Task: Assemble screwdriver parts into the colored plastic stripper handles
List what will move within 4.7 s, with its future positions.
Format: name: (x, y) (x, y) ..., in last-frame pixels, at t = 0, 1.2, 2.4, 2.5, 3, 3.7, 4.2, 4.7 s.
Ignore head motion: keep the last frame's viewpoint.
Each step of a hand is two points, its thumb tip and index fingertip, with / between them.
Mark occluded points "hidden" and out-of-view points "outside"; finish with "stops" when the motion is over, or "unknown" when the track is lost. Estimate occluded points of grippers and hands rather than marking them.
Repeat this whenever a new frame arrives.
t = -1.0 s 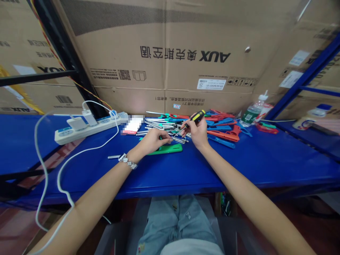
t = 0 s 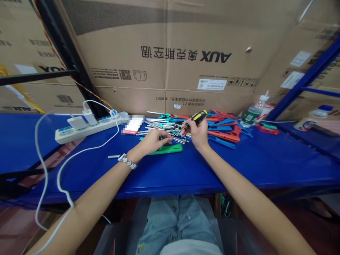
black and yellow screwdriver: (193, 121) (192, 121) (186, 123) (186, 123) (188, 123) (190, 123) (188, 123) (184, 125)
left hand: (173, 139)/(172, 144) (182, 151)/(179, 141) (179, 151)/(175, 147) stops
right hand: (186, 119)/(194, 117) (184, 117)/(193, 117) (179, 121)/(185, 118) (179, 121)/(185, 118) (181, 119)/(187, 117) (181, 118)/(188, 117) (180, 121)/(186, 118) (176, 125)/(181, 122)

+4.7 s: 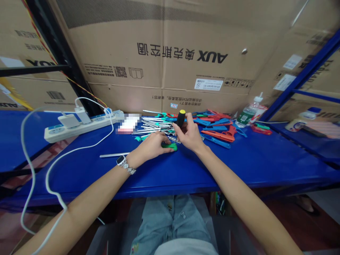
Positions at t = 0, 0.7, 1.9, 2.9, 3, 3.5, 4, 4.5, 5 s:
green handle with metal tube: (167, 147) (166, 146) (158, 153) (163, 148) (163, 148) (166, 146) (166, 146) (166, 146) (162, 148)
left hand: (174, 150)/(171, 147) (174, 150)/(170, 147) (160, 158)/(158, 151) (168, 140)/(166, 143) (168, 141)/(166, 143) (176, 150)/(173, 141) (174, 150)/(171, 147) (174, 150)/(171, 147) (174, 122)/(173, 120)
right hand: (172, 124)/(177, 121) (173, 123)/(178, 120) (167, 126)/(173, 120) (177, 116)/(184, 115) (176, 118)/(182, 114) (175, 121)/(180, 119) (174, 121)/(181, 121) (171, 124)/(177, 123) (168, 127)/(174, 123)

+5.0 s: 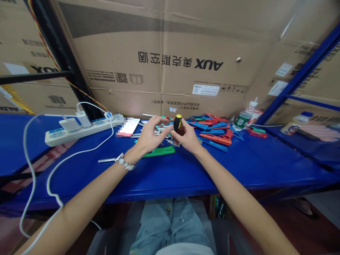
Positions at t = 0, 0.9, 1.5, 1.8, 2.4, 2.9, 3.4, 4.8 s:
left hand: (173, 126)/(172, 124) (185, 117)/(178, 115) (184, 118)/(181, 117) (187, 119)/(180, 115) (189, 118)/(177, 117) (190, 118)/(180, 115) (186, 121)/(184, 118) (182, 117)/(184, 112)
right hand: (168, 131)/(173, 127) (165, 135)/(172, 128) (171, 131)/(175, 129) (168, 133)/(179, 134) (166, 135)/(177, 134) (171, 131)/(179, 133) (169, 136)/(172, 126) (168, 134)/(171, 138)

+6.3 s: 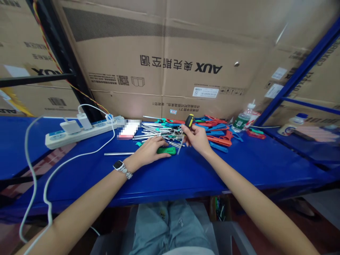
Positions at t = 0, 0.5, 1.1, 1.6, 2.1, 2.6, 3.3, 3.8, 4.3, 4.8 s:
black and yellow screwdriver: (186, 129) (189, 147) (190, 150) stops
green handle with metal tube: (164, 151) (163, 151) (174, 126) (172, 117) stops
left hand: (172, 154)/(169, 147) (166, 155)/(164, 149) (168, 133)/(171, 126) (156, 118)/(158, 118) (159, 121)/(156, 122) (160, 122)/(156, 122) (164, 135)/(163, 136) (166, 123)/(161, 121) (166, 125)/(161, 119) (163, 125)/(159, 122)
right hand: (181, 127)/(184, 135) (184, 143)/(192, 148) (184, 133)/(178, 131) (179, 121)/(177, 118) stops

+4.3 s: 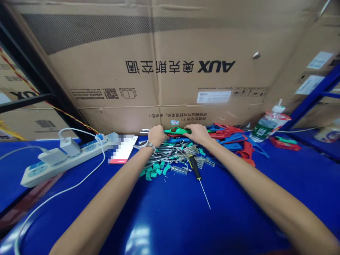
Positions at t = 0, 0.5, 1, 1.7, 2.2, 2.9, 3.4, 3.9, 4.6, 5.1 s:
blue handle with metal tube: hidden hidden hidden hidden hidden hidden hidden (174, 140) (169, 132) (170, 134)
left hand: (168, 139)/(162, 132) (165, 139)/(159, 135) (164, 140)/(158, 135) (162, 156)/(160, 154) (166, 138)/(169, 141) (168, 134)/(168, 134) (172, 173)/(173, 171) (164, 142)/(167, 139) (161, 133)/(162, 131) (164, 137)/(165, 135)
right hand: (184, 134)/(184, 129) (183, 134)/(183, 130) (178, 136)/(173, 124) (176, 135)/(173, 125) (177, 135)/(176, 125) (179, 136)/(175, 124) (180, 137)/(177, 125) (182, 135)/(182, 127) (173, 142)/(170, 140) (180, 139)/(176, 140)

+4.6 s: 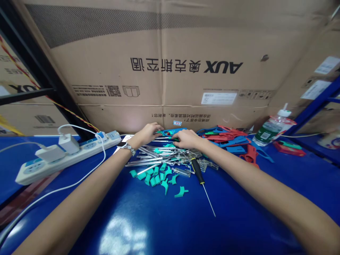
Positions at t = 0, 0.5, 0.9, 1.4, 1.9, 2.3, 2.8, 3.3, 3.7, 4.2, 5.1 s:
blue handle with metal tube: (171, 132) (172, 135) (178, 134) (188, 134) (182, 135) stops
blue handle shell: hidden hidden hidden hidden (234, 168) (239, 171) (232, 180) (239, 191) stops
red handle shell: hidden hidden hidden hidden (246, 167) (246, 167) (246, 167) (238, 161) (241, 176) (169, 202) (170, 210)
red handle shell: hidden hidden hidden hidden hidden hidden hidden (233, 158) (232, 167) (173, 187) (167, 164)
left hand: (162, 133)/(163, 132) (166, 137)/(167, 135) (167, 135)/(170, 132) (182, 134)/(186, 133) (224, 168)/(223, 163) (221, 166)/(221, 165) (215, 172)/(214, 173) (231, 173)/(227, 166) (217, 171)/(222, 159) (163, 198)/(164, 185) (162, 159)/(155, 165)
right hand: (174, 143)/(172, 140) (182, 140)/(178, 141) (189, 134)/(186, 133) (206, 137)/(201, 137) (232, 171)/(233, 163) (242, 173)/(240, 168) (238, 173)/(232, 171) (241, 163)/(235, 158) (230, 174)/(222, 166) (177, 201)/(172, 183) (183, 208)/(181, 193)

